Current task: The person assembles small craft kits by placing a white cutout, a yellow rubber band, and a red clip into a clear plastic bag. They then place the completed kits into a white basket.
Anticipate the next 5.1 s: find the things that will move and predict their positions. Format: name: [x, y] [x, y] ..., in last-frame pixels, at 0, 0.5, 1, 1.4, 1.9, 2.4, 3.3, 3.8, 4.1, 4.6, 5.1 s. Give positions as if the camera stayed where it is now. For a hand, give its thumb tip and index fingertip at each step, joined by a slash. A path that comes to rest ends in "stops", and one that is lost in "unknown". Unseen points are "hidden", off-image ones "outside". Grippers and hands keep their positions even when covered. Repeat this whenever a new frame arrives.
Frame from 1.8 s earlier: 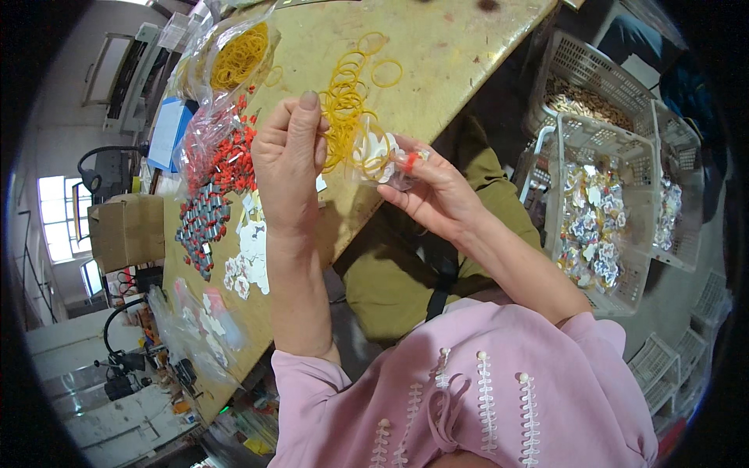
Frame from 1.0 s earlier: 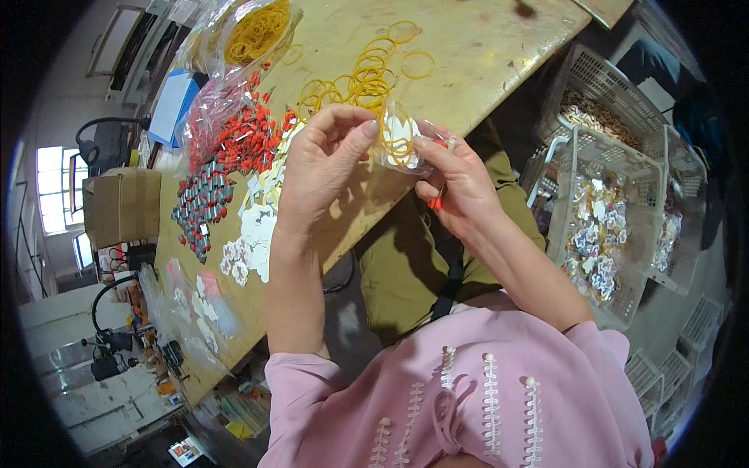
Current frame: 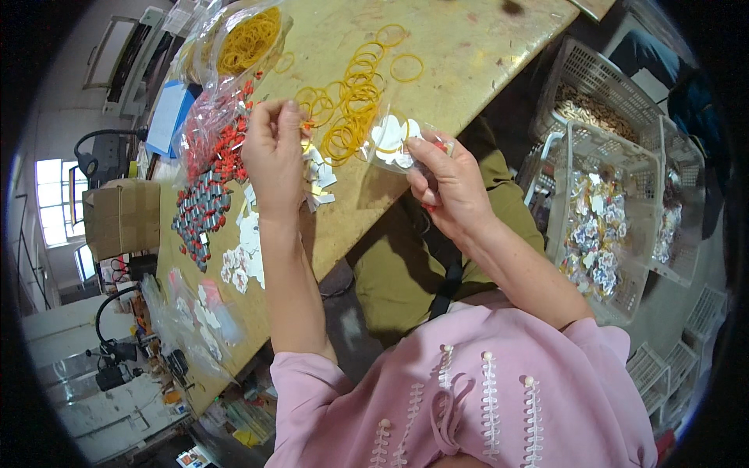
clear plastic kit bag with white cutouts and red pieces: [399, 142] [413, 129] [403, 164] [393, 197] [396, 196] [404, 199] [387, 202] [377, 206] [380, 209] [391, 221] [408, 243]
small red-tipped clip: [429, 207] [437, 202] [369, 213] [345, 199] [367, 195] [368, 202] [369, 213] [363, 216] [365, 219] [378, 236] hidden
left hand: [290, 105]/[291, 109] [440, 216]/[430, 197] [361, 219]/[359, 207] [352, 201]/[346, 191] [379, 208]/[370, 179] [384, 211]/[378, 203] [348, 204]/[343, 200] [339, 195]/[338, 196] [341, 200]/[337, 201] [359, 221]/[352, 219] [392, 235]/[383, 217]
right hand: [411, 140]/[412, 141] [424, 138]/[421, 138] [428, 167]/[425, 161] [420, 193]/[413, 183] [416, 192]/[405, 185] [416, 196]/[403, 188] [431, 188]/[400, 189] [411, 219]/[398, 200] [411, 225]/[398, 200] [416, 222]/[406, 201] [420, 224]/[416, 222]

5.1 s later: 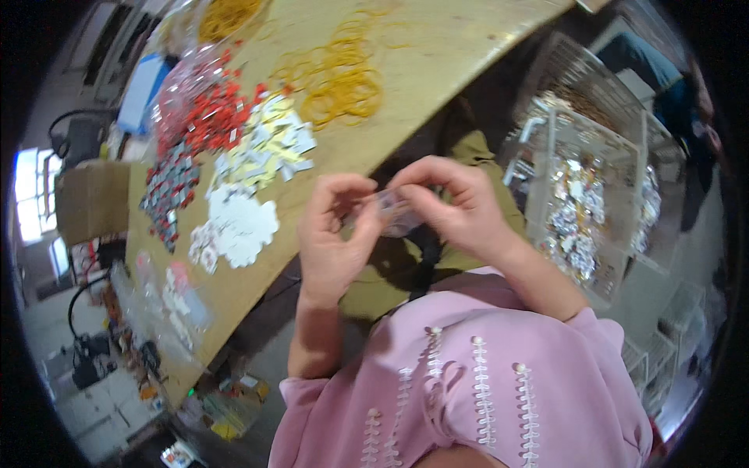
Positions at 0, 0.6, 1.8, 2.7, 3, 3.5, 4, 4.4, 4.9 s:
clear plastic kit bag with white cutouts and red pieces: [392, 212] [440, 229] hidden hidden hidden hidden hidden hidden hidden
clear plastic kit bag with white and printed cutouts: hidden hidden [566, 240] [461, 214] [452, 221] [458, 241] [460, 237] stops
left hand: [374, 204]/[364, 184] [432, 223]/[428, 222] [442, 225]/[440, 228] [452, 214]/[447, 196] [446, 206]/[446, 188] [452, 218]/[443, 204] [461, 236]/[458, 226] [456, 236]/[456, 226] [449, 232]/[445, 232]
right hand: [406, 191]/[400, 189] [456, 210]/[456, 210] [563, 244]/[567, 245] [497, 208]/[493, 213] [476, 229]/[479, 239] [477, 226]/[475, 234] [472, 226]/[470, 231] [468, 226]/[470, 234] [457, 229]/[469, 241]

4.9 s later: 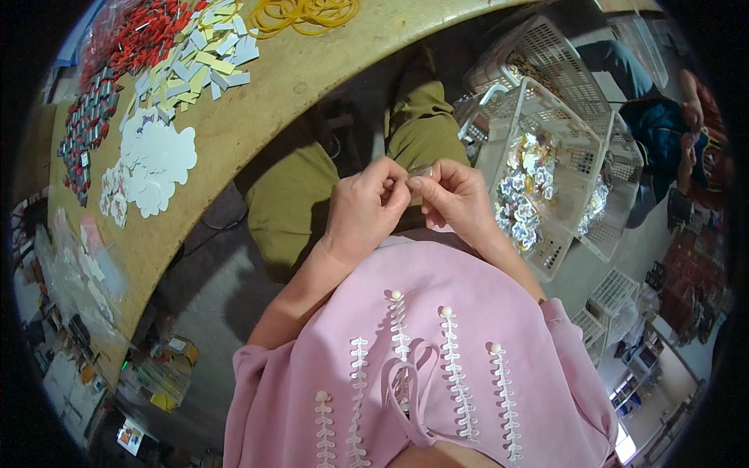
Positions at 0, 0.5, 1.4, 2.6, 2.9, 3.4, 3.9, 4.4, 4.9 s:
clear plastic kit bag with white and printed cutouts: [415, 183] [412, 174] [411, 172] [427, 158] [443, 139] [423, 149] [393, 165] [407, 159] [413, 168]
small bunch of yellow rubber bands: hidden [414, 173] [396, 166] [345, 54] [306, 12] hidden hidden hidden hidden
left hand: [403, 181]/[398, 181] [390, 168]/[395, 160] [383, 172]/[384, 169] [302, 42]/[301, 38] [387, 101]/[372, 50] [390, 147]/[396, 148] [402, 154]/[393, 155] [375, 142]/[397, 143] [393, 162]/[402, 145]
right hand: [414, 179]/[425, 194] [436, 170]/[405, 158] [430, 167]/[414, 164] [443, 156]/[433, 142] [465, 147]/[455, 124] [454, 134]/[446, 122] [430, 148]/[423, 142] [446, 199]/[438, 195] [461, 162]/[447, 144]

